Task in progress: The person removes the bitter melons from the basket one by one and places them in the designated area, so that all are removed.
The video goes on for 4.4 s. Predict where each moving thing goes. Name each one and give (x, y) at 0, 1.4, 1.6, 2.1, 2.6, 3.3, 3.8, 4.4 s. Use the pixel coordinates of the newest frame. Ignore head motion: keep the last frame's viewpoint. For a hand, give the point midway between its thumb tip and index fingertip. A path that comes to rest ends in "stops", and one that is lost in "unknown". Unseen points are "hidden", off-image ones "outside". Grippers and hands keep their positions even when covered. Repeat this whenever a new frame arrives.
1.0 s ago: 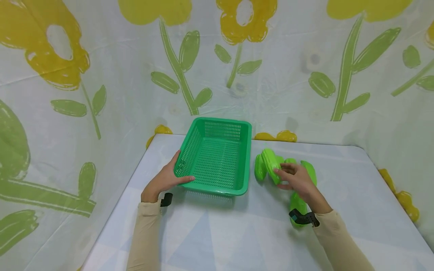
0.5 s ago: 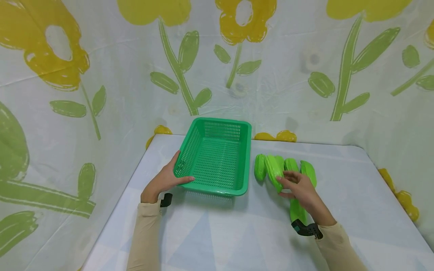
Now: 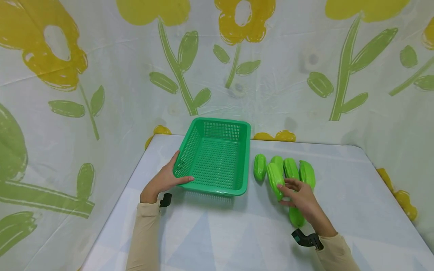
green bitter melon: (275, 181) (273, 192) (272, 192) (271, 195) (269, 197) (269, 197) stops
right hand: (279, 183) (275, 194) (275, 193) (273, 196) (271, 197) (271, 198) (272, 198) (274, 193)

